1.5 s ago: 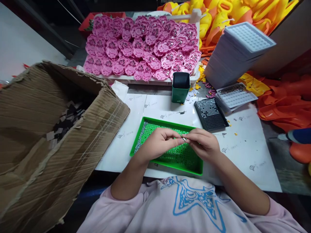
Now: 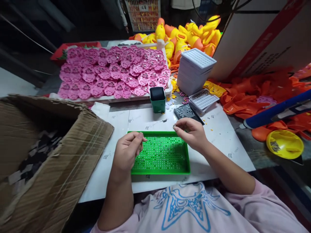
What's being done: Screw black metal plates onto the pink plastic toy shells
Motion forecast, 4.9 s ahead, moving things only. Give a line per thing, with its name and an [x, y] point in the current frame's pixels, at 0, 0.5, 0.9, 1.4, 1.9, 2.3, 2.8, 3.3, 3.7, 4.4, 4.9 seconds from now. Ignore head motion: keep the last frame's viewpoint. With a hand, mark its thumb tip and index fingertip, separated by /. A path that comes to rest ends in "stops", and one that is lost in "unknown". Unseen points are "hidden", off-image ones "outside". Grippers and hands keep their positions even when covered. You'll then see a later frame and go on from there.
green perforated plastic tray: [158, 153] [158, 153] [158, 153] [157, 157] [191, 168] [195, 164] [196, 164] [195, 161] [196, 162] [195, 161] [195, 159]
left hand: [143, 133]/[144, 141] [132, 128]/[135, 137] [133, 129]/[135, 138] [118, 137]/[121, 145] [153, 147]/[154, 141] [156, 148]/[160, 144] [156, 148]/[158, 143] [156, 148]/[157, 144] [156, 149]/[157, 146] stops

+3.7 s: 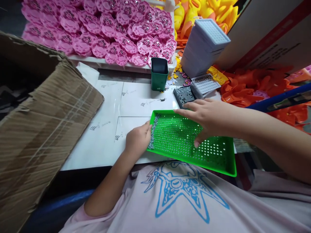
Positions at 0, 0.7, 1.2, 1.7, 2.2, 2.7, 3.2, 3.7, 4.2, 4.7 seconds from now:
left hand: [150, 127]/[151, 125] [150, 127]/[151, 126] [150, 127]/[151, 126] [150, 127]/[152, 124] [150, 127]/[152, 124] [150, 127]/[152, 125] [149, 127]/[151, 126] [150, 127]/[151, 126] [166, 123]/[169, 113] [181, 121]/[189, 115]
right hand: [193, 143]/[175, 111] [180, 130]/[170, 102] [172, 124]/[165, 104] [175, 119]/[171, 104] [182, 129]/[174, 107] [187, 149]/[170, 125] [191, 128]/[185, 111] [224, 134]/[221, 120] [219, 134]/[219, 119] [219, 131]/[217, 116]

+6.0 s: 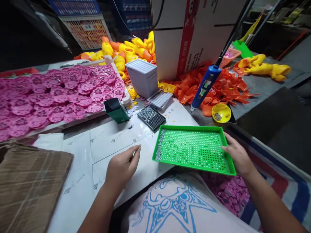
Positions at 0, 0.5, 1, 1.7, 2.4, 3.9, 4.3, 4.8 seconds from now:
green perforated plastic tray: [192, 149] [206, 138] [194, 128] [185, 121] [187, 120] [182, 119] stops
thin metal pin tool: [134, 153] [142, 155] [138, 156] [132, 154] [134, 155] hidden hidden hidden
left hand: [139, 151]/[140, 147] [146, 154]/[148, 152] [141, 154]/[143, 152] [137, 152]/[138, 152] [137, 151]/[140, 151] [112, 144]/[134, 135] [99, 135]/[99, 136] [97, 113]/[102, 117]
right hand: [220, 146]/[218, 131] [232, 146]/[233, 137] [209, 138]/[217, 135] [197, 131]/[200, 129] [196, 130]/[200, 128] [134, 149]/[136, 154] [117, 150]/[119, 154] [117, 148]/[126, 153]

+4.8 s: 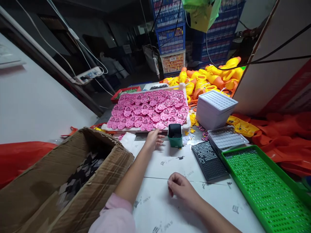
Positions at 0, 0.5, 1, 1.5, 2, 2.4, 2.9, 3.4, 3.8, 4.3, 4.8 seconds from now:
pink plastic toy shell: hidden hidden hidden [153, 135] [158, 150] [162, 154] [164, 151] [166, 153] [167, 152] [166, 152] [163, 150]
right hand: [167, 179]/[170, 185] [166, 180]/[170, 185] [166, 180]/[170, 185] [165, 180]/[166, 186] [170, 177]/[172, 182] [178, 168]/[177, 172] [177, 170]/[179, 174] [175, 172]/[176, 171] [179, 165]/[177, 166] [182, 165]/[180, 165] [190, 157]/[179, 157]

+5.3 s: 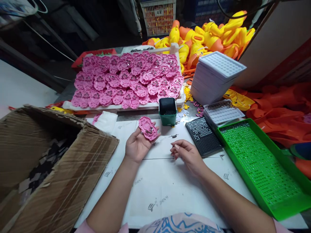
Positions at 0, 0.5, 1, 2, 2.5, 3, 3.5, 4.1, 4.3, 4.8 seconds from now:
pink plastic toy shell: [148, 128] [149, 133] [162, 139] [162, 150] [164, 150] [163, 149] [163, 149] [166, 150] [165, 147] [165, 147]
handful of black metal plates: hidden hidden hidden hidden hidden hidden [54, 129] [13, 107] [18, 109] [20, 131]
left hand: [142, 129]/[146, 120] [149, 134]/[152, 124] [160, 135]/[162, 132] [76, 149]/[76, 143] [83, 141]/[82, 136] unknown
right hand: [175, 145]/[172, 145] [169, 155]/[173, 149] [160, 144]/[168, 131] [165, 150]/[165, 139] [165, 149]/[165, 139] [164, 149]/[164, 139] [165, 149]/[164, 140] [164, 150]/[164, 140] [167, 151]/[168, 139] unknown

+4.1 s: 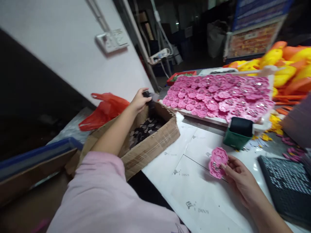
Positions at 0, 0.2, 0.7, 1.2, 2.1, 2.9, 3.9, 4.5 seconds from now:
handful of black metal plates: [147, 96] [149, 100] [145, 117] [167, 131] [193, 147] [215, 131] stops
left hand: [149, 102]/[147, 92] [154, 100]/[155, 87] [159, 114]/[165, 105] [173, 157]/[184, 152] [190, 151]/[197, 150] [209, 140]/[213, 125] [211, 140]/[214, 128] [211, 138]/[215, 124]

